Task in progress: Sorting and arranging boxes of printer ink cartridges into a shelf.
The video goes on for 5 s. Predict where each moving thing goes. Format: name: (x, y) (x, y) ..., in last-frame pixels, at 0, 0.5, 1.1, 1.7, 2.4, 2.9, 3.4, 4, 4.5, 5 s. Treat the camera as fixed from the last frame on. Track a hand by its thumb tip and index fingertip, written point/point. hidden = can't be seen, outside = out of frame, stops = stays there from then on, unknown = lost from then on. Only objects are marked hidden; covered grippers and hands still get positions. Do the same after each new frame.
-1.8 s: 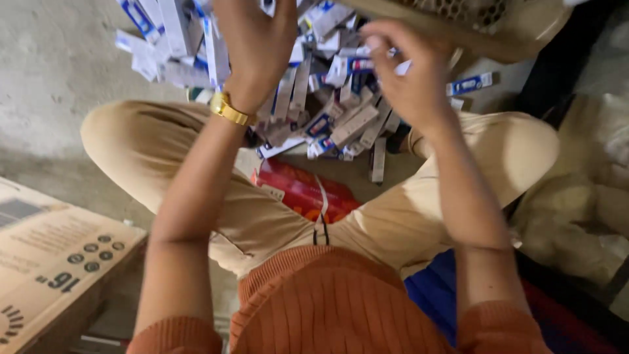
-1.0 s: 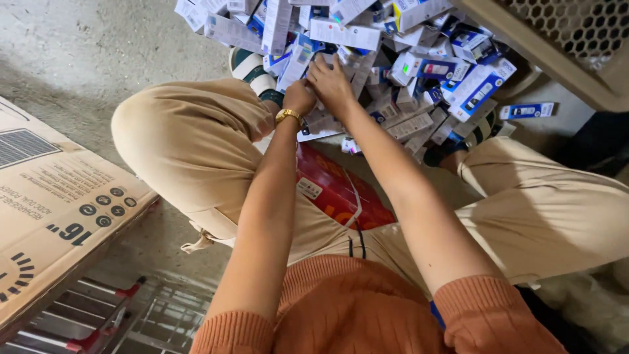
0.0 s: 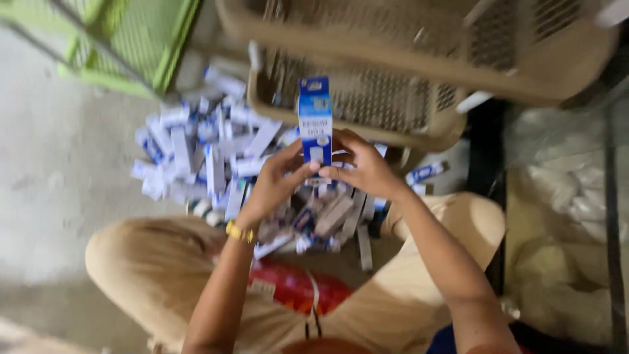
Epson 003 ink box with cyan top: (316, 126) outside outside outside hidden hidden hidden hidden hidden outside
Epson 003 ink box with yellow top: hidden hidden hidden hidden hidden hidden hidden (285, 197) (302, 189) (495, 33)
left hand: (316, 166)/(316, 139) (412, 15)/outside outside outside unknown
right hand: (325, 172)/(322, 136) (446, 8)/outside outside outside outside (380, 123)/(378, 126) (296, 195)/(296, 193) (285, 202)/(288, 196) (307, 204)/(309, 186) (461, 66)/(477, 53)

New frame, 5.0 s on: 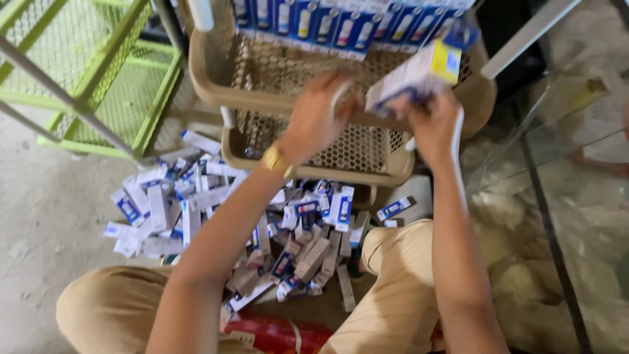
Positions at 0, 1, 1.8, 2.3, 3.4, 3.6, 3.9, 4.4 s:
Epson 003 ink box with yellow top: (418, 77) (400, 24) (396, 15) hidden hidden hidden hidden hidden
Epson 003 ink box with magenta top: hidden hidden hidden hidden hidden hidden (271, 207) (271, 190)
left hand: (353, 100)/(358, 75) (370, 35)/outside (356, 31)/outside (354, 68)/(349, 69) (241, 206)/(234, 187) (245, 196)/(242, 190) (253, 195)/(240, 191) (268, 179)/(270, 172)
right hand: (398, 103)/(408, 92) (395, 39)/(397, 39) (389, 36)/(394, 34) (423, 60)/(420, 61) (245, 192)/(254, 196) (246, 207)/(251, 208) (274, 219)/(274, 211) (279, 191)/(280, 182)

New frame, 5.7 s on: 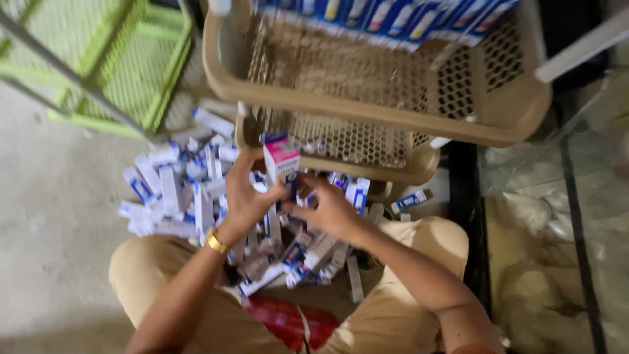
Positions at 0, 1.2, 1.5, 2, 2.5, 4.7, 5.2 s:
Epson 003 ink box with magenta top: (282, 169) (447, 28) (444, 31) (445, 25) (446, 22) hidden hidden
left hand: (286, 179)/(272, 157) (418, 45)/outside (416, 51)/(451, 2) (415, 52)/(444, 4) (418, 65)/(432, 38) unknown
right hand: (286, 211)/(291, 185) (453, 43)/(438, 42) (455, 42)/(446, 41) (435, 46)/(445, 40) (429, 48)/(439, 44) (357, 171)/(354, 163) (288, 211)/(284, 204)

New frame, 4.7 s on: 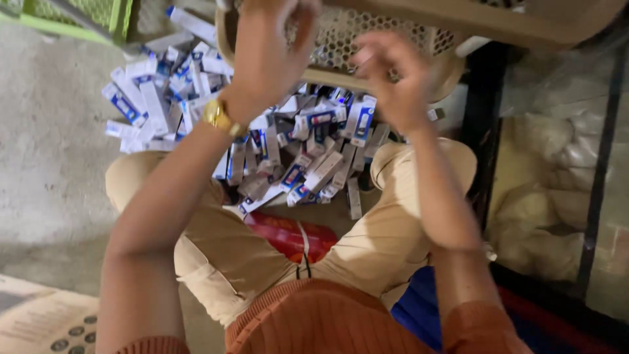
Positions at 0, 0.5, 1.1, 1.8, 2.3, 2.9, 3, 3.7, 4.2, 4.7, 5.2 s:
Epson 003 ink box with cyan top: hidden hidden (281, 115) (293, 118) (284, 125) (293, 127) (282, 110) outside outside outside outside
right hand: (368, 51)/(365, 38) (285, 112)/(280, 103) (282, 99)/(285, 96) (324, 84)/(320, 89) (294, 119)/(295, 73) (284, 136)/(287, 85) (284, 133)/(290, 80) outside outside outside outside

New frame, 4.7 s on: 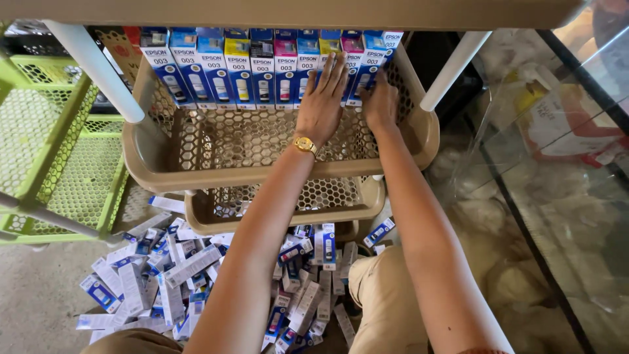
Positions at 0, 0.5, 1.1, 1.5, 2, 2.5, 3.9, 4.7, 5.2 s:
Epson 003 ink box with cyan top: (370, 67) (361, 70) hidden hidden hidden hidden (207, 140) stops
Epson 003 ink box with magenta top: hidden hidden hidden hidden hidden (262, 253) (239, 271) (208, 255) (227, 258)
left hand: (334, 99)/(346, 64) (329, 98)/(343, 69) (301, 133)/(307, 108) (197, 223)/(201, 206) (251, 253)/(255, 248) (250, 259)/(250, 253) (244, 254)/(252, 257) (200, 243)/(204, 241) (210, 243)/(225, 244)
right hand: (363, 89)/(377, 68) (363, 87)/(370, 45) (354, 89)/(363, 66) (273, 199)/(267, 200) (271, 250)/(265, 245) (278, 254)/(272, 247) (240, 243)/(243, 240) (220, 292)/(220, 256) (225, 284)/(242, 263)

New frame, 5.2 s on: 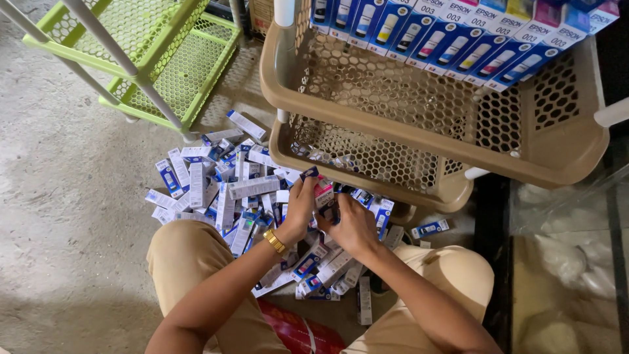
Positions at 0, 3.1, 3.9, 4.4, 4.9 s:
Epson 003 ink box with magenta top: (323, 197) (528, 59) (534, 49) (553, 47) (553, 47)
right hand: (316, 219)/(337, 207) (525, 69)/(563, 51) (513, 60)/(550, 36) (512, 104)/(509, 97) (339, 190)/(335, 187)

